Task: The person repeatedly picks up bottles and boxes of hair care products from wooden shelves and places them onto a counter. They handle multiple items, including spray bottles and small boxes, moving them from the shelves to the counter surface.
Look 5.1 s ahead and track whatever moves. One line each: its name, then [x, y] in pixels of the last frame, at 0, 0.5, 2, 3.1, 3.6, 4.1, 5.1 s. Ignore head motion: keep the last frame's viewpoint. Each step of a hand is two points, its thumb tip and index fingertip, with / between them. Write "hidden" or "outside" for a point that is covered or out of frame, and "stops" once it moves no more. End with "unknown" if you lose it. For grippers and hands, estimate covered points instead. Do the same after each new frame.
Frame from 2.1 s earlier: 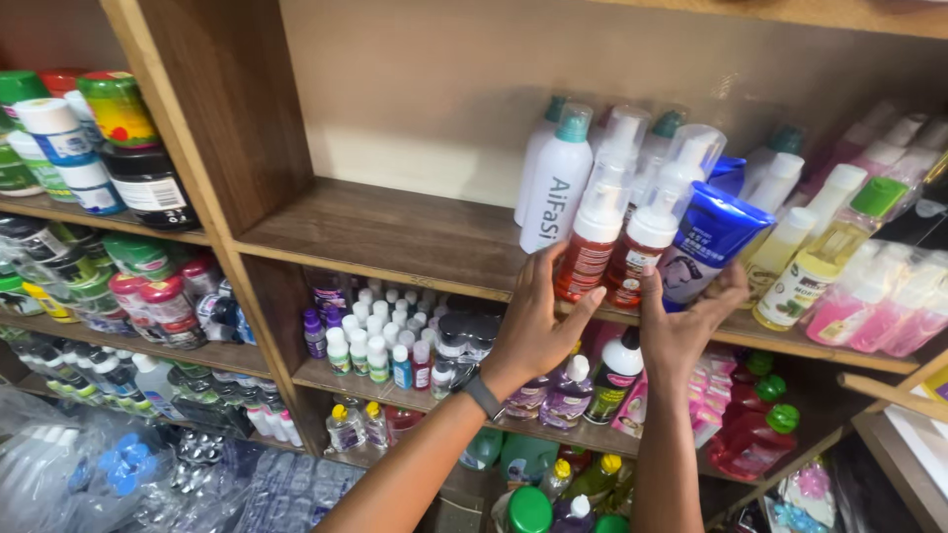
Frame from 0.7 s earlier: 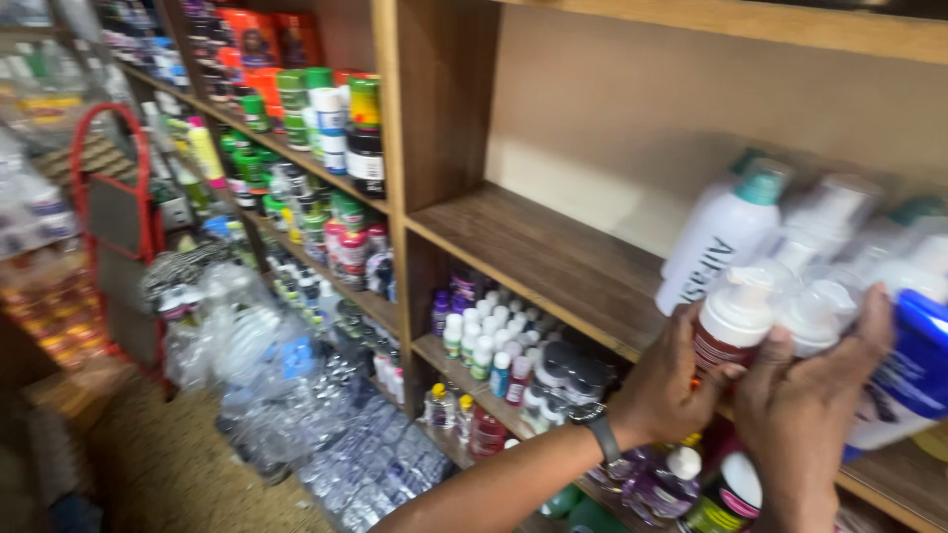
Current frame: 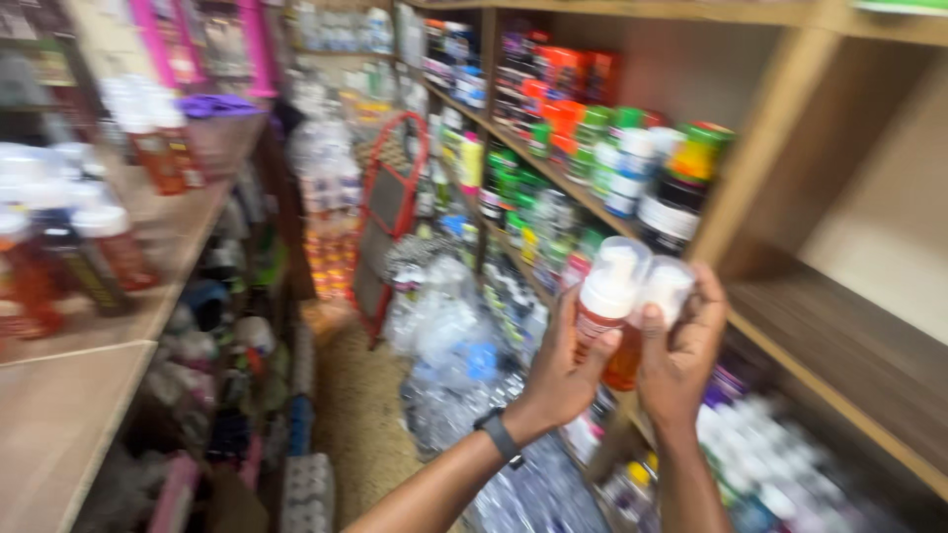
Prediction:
small orange foam pump bottle: [607, 299] [329, 210] [117, 186] [119, 173] stops
small orange foam pump bottle: [646, 321] [346, 210] [152, 160] [122, 164] stops
bunch of tall orange pump bottles: [160, 141] [160, 141] [160, 141] [160, 141] [165, 151] [154, 160] [118, 157]
left hand: [619, 333]/[592, 279] [347, 228]/[320, 203] [157, 199]/[107, 200] [217, 159]/[164, 157] [206, 147]/[137, 132] [189, 156]/[115, 133] [157, 165]/[79, 143]
right hand: [651, 302]/[697, 264] [360, 210]/[379, 183] [161, 198]/[154, 177] [237, 206]/[212, 199] [197, 186]/[175, 160] [180, 197]/[169, 192] [157, 206]/[112, 165]

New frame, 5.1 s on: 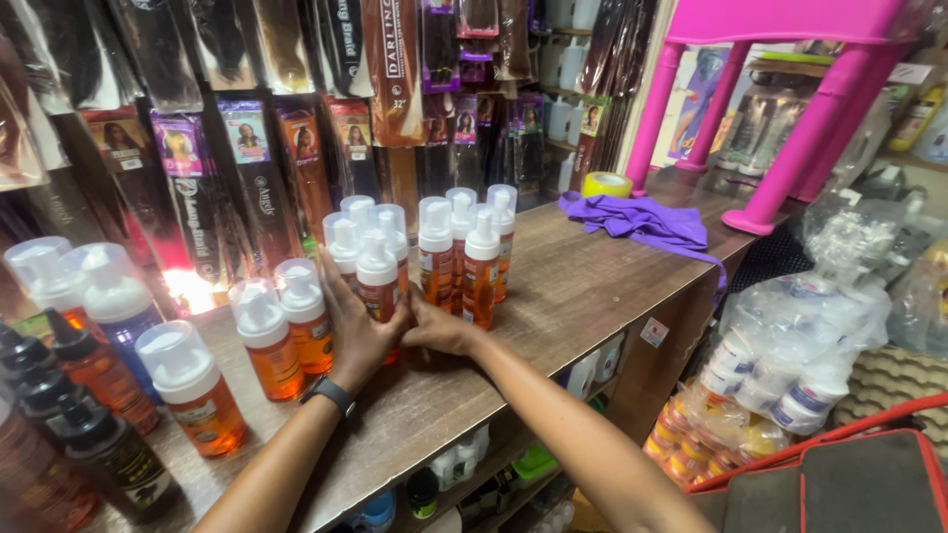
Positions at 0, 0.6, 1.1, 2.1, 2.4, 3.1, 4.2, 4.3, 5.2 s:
bunch of tall orange pump bottles: [468, 255] [468, 255] [460, 248] [447, 253] [447, 253] hidden hidden hidden hidden
left hand: [413, 303]/[320, 252] [463, 329]/[406, 265] [478, 288]/[408, 252] [621, 382]/[580, 284] [726, 511]/[732, 430] outside unknown
right hand: [393, 345]/[396, 269] [457, 343]/[456, 319] [473, 275]/[509, 242] [519, 335]/[553, 293] [592, 447]/[641, 431] unknown

